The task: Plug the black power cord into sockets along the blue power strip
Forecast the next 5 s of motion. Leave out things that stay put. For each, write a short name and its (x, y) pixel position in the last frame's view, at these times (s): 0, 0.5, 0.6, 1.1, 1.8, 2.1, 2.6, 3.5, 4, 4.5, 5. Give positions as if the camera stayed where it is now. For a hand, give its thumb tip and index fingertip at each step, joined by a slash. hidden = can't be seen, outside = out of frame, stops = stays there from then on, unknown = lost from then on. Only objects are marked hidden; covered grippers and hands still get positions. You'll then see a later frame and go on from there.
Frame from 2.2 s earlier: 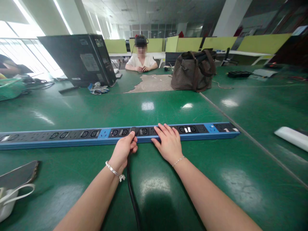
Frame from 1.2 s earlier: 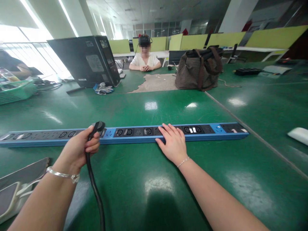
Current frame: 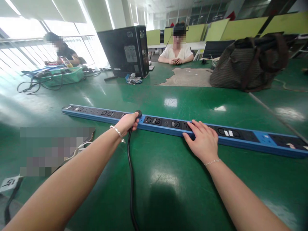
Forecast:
black power cord with plug: (131, 167) (128, 164) (128, 164) (126, 164) (125, 162) (125, 159) (112, 147) (101, 154) (101, 156) stops
left hand: (139, 113)/(138, 118) (132, 114)/(132, 119) (133, 114)/(134, 118) (140, 116)/(138, 119) (140, 118)/(138, 123) (138, 116)/(139, 124) (112, 88)/(115, 95) (114, 110)/(112, 117) (115, 112)/(112, 119) stops

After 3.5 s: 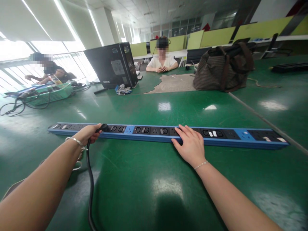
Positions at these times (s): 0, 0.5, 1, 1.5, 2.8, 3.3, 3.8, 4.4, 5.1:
black power cord with plug: (90, 173) (90, 175) (91, 175) (93, 176) (98, 172) (96, 165) (92, 156) (111, 169) (110, 170)

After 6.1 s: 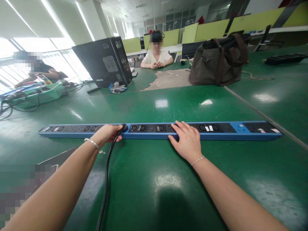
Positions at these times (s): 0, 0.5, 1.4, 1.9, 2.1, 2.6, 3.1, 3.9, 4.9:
black power cord with plug: (107, 175) (107, 174) (108, 177) (113, 174) (110, 167) (135, 175) (138, 173) (140, 176) (147, 179)
left hand: (124, 127)/(121, 132) (124, 127)/(122, 132) (123, 126)/(124, 136) (122, 125)/(124, 135) (104, 116)/(110, 125) (146, 127)/(149, 136) (145, 125)/(149, 132) (151, 125)/(153, 132) (137, 135)/(133, 121)
right hand: (171, 135)/(171, 125) (170, 135)/(172, 125) (171, 135)/(172, 125) (171, 135)/(172, 125) (171, 135)/(172, 125) (171, 135)/(172, 125) (171, 135)/(171, 125) (167, 134)/(164, 129) unknown

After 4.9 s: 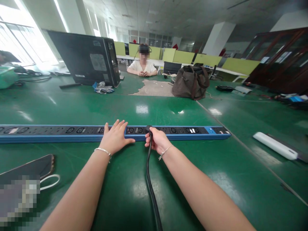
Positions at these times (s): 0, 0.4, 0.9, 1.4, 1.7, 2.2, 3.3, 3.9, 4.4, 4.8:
black power cord with plug: (147, 179) (150, 180) (152, 181) (153, 180) (152, 179) (154, 177) (200, 186) (201, 186) (200, 186) (199, 185)

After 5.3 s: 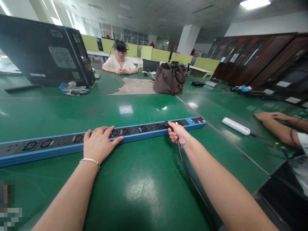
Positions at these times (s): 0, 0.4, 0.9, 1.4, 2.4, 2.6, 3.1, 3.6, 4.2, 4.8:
black power cord with plug: (189, 175) (187, 174) (182, 174) (190, 170) (208, 169) (208, 171) (207, 172) (208, 170) (208, 171) (199, 167)
right hand: (169, 123)/(170, 129) (169, 122)/(170, 130) (169, 120)/(168, 128) (190, 115)/(187, 122) (191, 119)/(191, 124) (191, 119)/(191, 123) (188, 120)/(189, 125) stops

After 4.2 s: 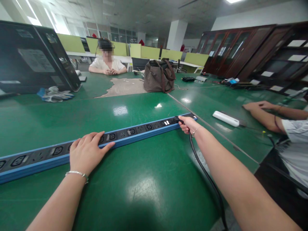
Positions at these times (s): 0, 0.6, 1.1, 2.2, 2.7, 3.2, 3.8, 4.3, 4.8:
black power cord with plug: (202, 167) (193, 164) (203, 156) (206, 163) (207, 163) (201, 165) (198, 164) (202, 160) (191, 162)
right hand: (179, 117)/(181, 123) (179, 117)/(180, 123) (209, 97)/(204, 110) (185, 115)/(187, 120) (185, 116)/(187, 121) (186, 116)/(186, 121) (185, 116)/(186, 121) (212, 106)/(208, 115) (181, 116)/(182, 121)

